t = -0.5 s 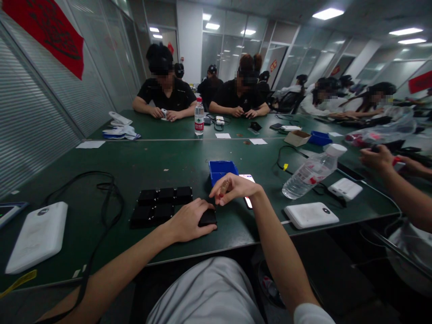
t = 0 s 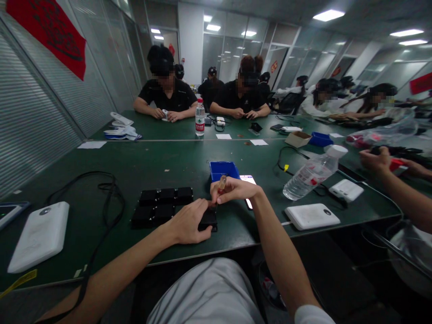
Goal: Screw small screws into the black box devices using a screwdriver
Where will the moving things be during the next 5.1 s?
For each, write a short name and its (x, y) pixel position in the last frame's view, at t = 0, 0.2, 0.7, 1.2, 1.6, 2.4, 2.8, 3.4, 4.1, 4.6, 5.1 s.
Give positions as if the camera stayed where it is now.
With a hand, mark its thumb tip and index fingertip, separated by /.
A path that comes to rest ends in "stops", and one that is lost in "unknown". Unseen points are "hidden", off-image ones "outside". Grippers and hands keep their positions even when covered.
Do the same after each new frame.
small screwdriver with amber handle: (221, 190) (221, 191) (219, 192) (221, 190) (221, 193) (220, 193) (219, 194) (219, 193) (224, 166) (218, 173) (212, 196)
left hand: (209, 226)/(212, 213) (210, 225)/(215, 210) (213, 226)/(216, 208) (213, 226)/(215, 212) (214, 226)/(215, 212) (213, 227)/(216, 212) (213, 227)/(216, 211) (213, 227)/(216, 211) (215, 225)/(219, 198) (215, 225)/(221, 202) (215, 227)/(220, 209)
right hand: (218, 204)/(214, 204) (218, 205)/(216, 203) (220, 203)/(209, 198) (216, 203)/(207, 203) (220, 207)/(205, 193) (218, 206)/(215, 203) (219, 208)/(206, 194) (220, 204)/(212, 196) (220, 168)/(219, 161) (218, 173)/(211, 168) (210, 198)/(201, 197)

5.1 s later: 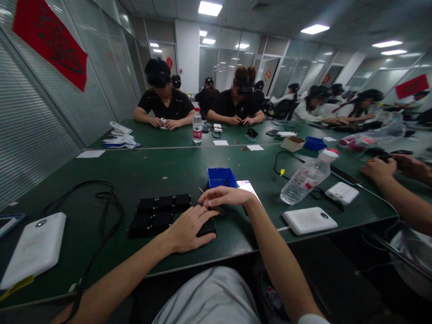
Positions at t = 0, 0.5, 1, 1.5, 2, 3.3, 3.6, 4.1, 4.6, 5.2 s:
small screwdriver with amber handle: (210, 202) (214, 212) stops
left hand: (213, 234)/(218, 215) (214, 235)/(219, 215) (214, 237)/(219, 215) (214, 238)/(219, 214) (214, 238)/(219, 214) (214, 239)/(220, 213) (215, 242)/(221, 214) (215, 241)/(221, 212) (214, 238)/(219, 207) (211, 234)/(219, 206)
right hand: (207, 205)/(198, 203) (213, 179)/(211, 176) (226, 166)/(220, 165) (220, 178)/(216, 177) (217, 180)/(216, 175) (216, 182)/(212, 181) (218, 181)/(215, 180) (227, 201)/(226, 200) (224, 229)/(222, 231) (219, 229)/(214, 228)

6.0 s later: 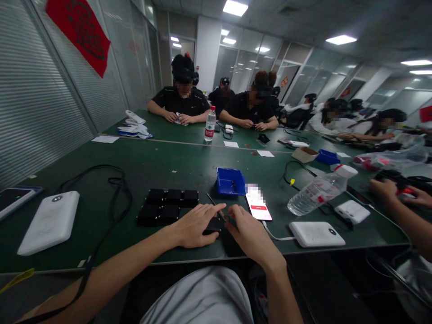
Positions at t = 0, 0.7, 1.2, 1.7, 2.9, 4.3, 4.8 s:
small screwdriver with amber handle: (220, 212) (222, 212) (239, 212) (233, 212) (231, 215) stops
left hand: (216, 233)/(226, 207) (216, 234)/(227, 208) (215, 233)/(222, 218) (219, 234)/(221, 227) (220, 234)/(220, 231) (219, 234)/(220, 231) (217, 234)/(224, 225)
right hand: (230, 223)/(228, 218) (230, 217)/(225, 208) (239, 208)/(240, 203) (238, 208)/(233, 202) (239, 212)/(233, 206) (237, 212)/(229, 205) (235, 214)/(229, 208)

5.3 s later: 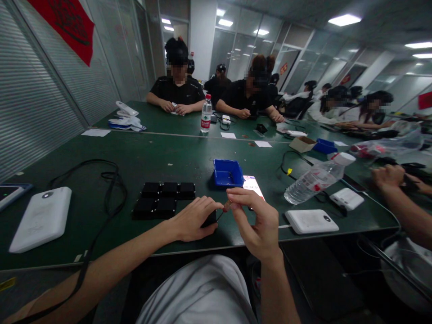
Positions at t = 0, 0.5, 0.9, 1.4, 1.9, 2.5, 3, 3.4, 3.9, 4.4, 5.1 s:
right hand: (234, 204)/(227, 200) (231, 202)/(229, 199) (226, 200)/(232, 199) (227, 203)/(233, 200) (229, 203)/(231, 202) (226, 201)/(230, 198) (229, 200)/(234, 200) (228, 203)/(229, 198) (231, 203)/(229, 194) (223, 202)/(224, 197) (224, 200)/(227, 198)

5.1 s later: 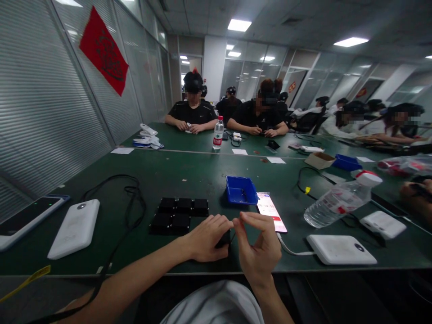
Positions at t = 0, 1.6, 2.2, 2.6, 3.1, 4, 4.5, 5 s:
small screwdriver with amber handle: (236, 232) (238, 234) (239, 234) (239, 233) (240, 230) (236, 228) (235, 226) (247, 225)
right hand: (238, 220)/(242, 219) (237, 222)/(242, 223) (239, 220)/(247, 223) (238, 218)/(246, 222) (241, 214)/(243, 215) (251, 207)/(245, 214) (242, 208)/(241, 212) (260, 223)/(252, 216)

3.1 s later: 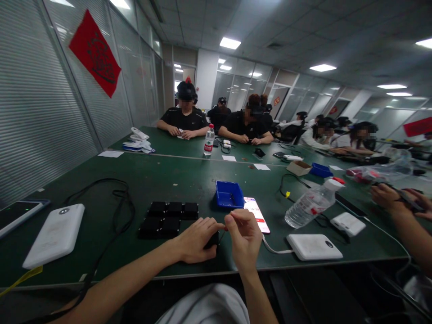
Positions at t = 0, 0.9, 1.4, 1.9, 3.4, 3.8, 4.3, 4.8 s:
small screwdriver with amber handle: (226, 229) (223, 228) (222, 226) (233, 225) (226, 214) (227, 215) (227, 215) (223, 214)
right hand: (228, 215)/(230, 215) (237, 208)/(231, 215) (228, 208)/(228, 213) (243, 222)/(238, 217) (232, 216)/(225, 209) (229, 228)/(223, 219) (226, 231)/(213, 215) (223, 226)/(215, 223)

